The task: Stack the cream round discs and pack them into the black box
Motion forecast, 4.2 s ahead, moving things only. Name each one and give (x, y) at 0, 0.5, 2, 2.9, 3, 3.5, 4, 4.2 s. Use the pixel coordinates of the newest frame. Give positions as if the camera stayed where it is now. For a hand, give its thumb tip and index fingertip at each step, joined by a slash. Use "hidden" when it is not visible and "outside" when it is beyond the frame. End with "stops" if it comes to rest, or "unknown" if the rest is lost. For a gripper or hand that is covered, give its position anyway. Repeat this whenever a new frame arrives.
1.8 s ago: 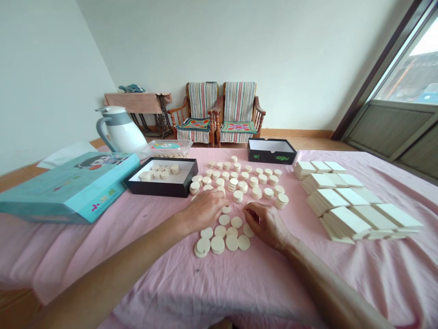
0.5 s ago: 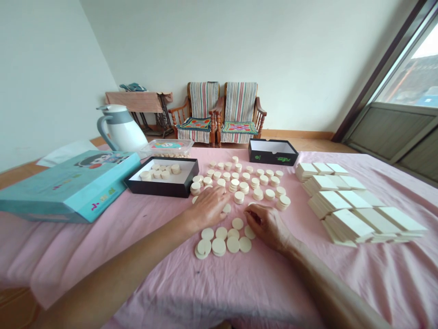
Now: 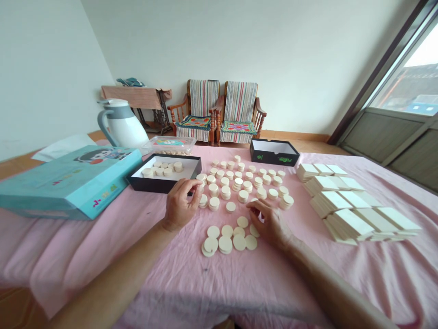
cream round disc: (227, 231) (227, 231) (227, 231) (227, 231) (227, 231) (230, 225) (233, 205) (230, 204)
right hand: (253, 212)/(247, 210) (231, 211)/(229, 207) (244, 219)/(240, 214) (234, 227)/(227, 225) (235, 236)/(224, 233) (237, 227)/(226, 220) (237, 211)/(231, 207) (233, 207)/(229, 203)

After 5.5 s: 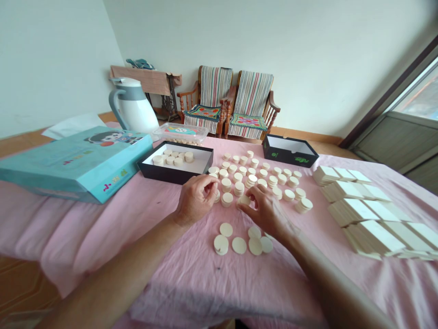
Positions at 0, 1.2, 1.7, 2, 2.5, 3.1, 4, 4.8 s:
cream round disc: (255, 232) (255, 232) (258, 219) (257, 213) (256, 213) hidden hidden hidden
cream round disc: hidden hidden (268, 228) (269, 229) (270, 231) (257, 212) stops
cream round disc: (266, 244) (266, 244) (266, 244) (266, 244) (266, 244) (266, 244) (266, 244) (264, 231)
right hand: (242, 203)/(249, 202) (266, 226)/(252, 225) (264, 227)/(255, 223) (268, 221)/(255, 215) (280, 237)/(271, 229) (268, 218)/(255, 210) (268, 225)/(260, 218) (270, 240)/(263, 229)

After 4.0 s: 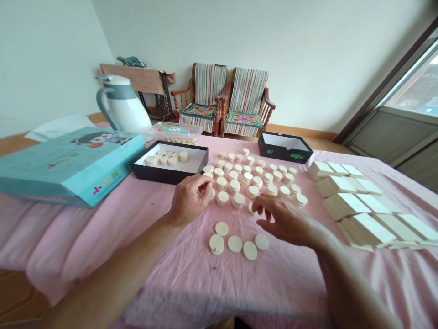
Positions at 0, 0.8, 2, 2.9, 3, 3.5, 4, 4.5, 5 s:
cream round disc: (261, 241) (258, 229) (254, 206) (253, 206) (253, 206) hidden hidden hidden hidden
cream round disc: (250, 250) (250, 250) (250, 250) (252, 243) (251, 243) (250, 231) (259, 203) (254, 205) (255, 204)
right hand: (263, 222)/(255, 216) (265, 238)/(258, 226) (257, 210)/(257, 206) (267, 243)/(254, 236) (264, 250)/(251, 242) (261, 237)/(248, 228) (266, 207)/(259, 201) (262, 210)/(254, 202) (245, 252)/(234, 245)

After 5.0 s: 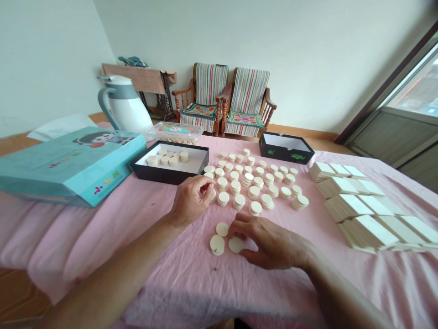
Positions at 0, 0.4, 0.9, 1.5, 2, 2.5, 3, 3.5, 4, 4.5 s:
cream round disc: (236, 244) (242, 235) (253, 208) (257, 204) stops
right hand: (246, 253)/(235, 245) (251, 241)/(244, 229) (257, 213)/(253, 208) (271, 196)/(268, 191) (266, 202)/(263, 193) (275, 201)/(268, 191) (272, 207)/(265, 193) (268, 207)/(261, 195) (266, 206)/(261, 197) (267, 203)/(261, 195)

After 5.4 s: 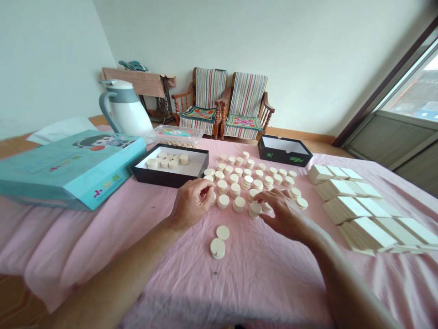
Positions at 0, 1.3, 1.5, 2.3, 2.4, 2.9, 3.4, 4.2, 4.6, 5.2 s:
cream round disc with dark spot: (218, 247) (218, 247) (218, 247) (224, 238) (231, 223) (234, 222) (226, 232) stops
left hand: (212, 189)/(215, 190) (212, 189)/(216, 190) (212, 188)/(215, 190) (212, 188)/(214, 189) (212, 188)/(214, 189) (212, 188)/(214, 189) (212, 188)/(214, 189) (213, 230)/(221, 236) (211, 229)/(219, 234) (216, 213)/(218, 218)
right hand: (264, 211)/(256, 204) (232, 239)/(219, 245) (232, 242)/(222, 239) (229, 247)/(217, 240) (233, 232)/(222, 224) (235, 228)/(227, 220) (225, 240)/(224, 232) (235, 236)/(227, 229) (233, 239)/(225, 223) (231, 239)/(224, 229)

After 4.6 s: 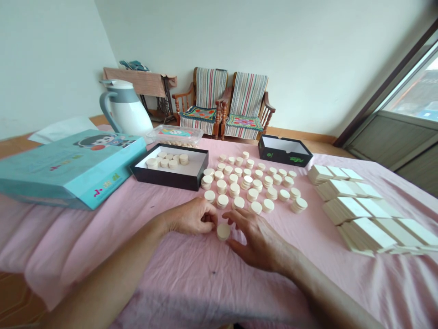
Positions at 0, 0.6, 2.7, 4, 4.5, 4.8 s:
cream round disc with dark spot: (223, 230) (225, 231) (210, 223) hidden (152, 150) (152, 150)
left hand: (210, 228)/(217, 234) (215, 213)/(217, 218) (164, 205)/(168, 211) (165, 213)/(171, 216) (159, 205)/(167, 202) (151, 193)/(154, 170)
right hand: (232, 239)/(224, 223) (230, 239)/(223, 229) (216, 230)/(204, 224) (157, 156)/(154, 155) (163, 153)/(160, 151) (166, 157)/(164, 161)

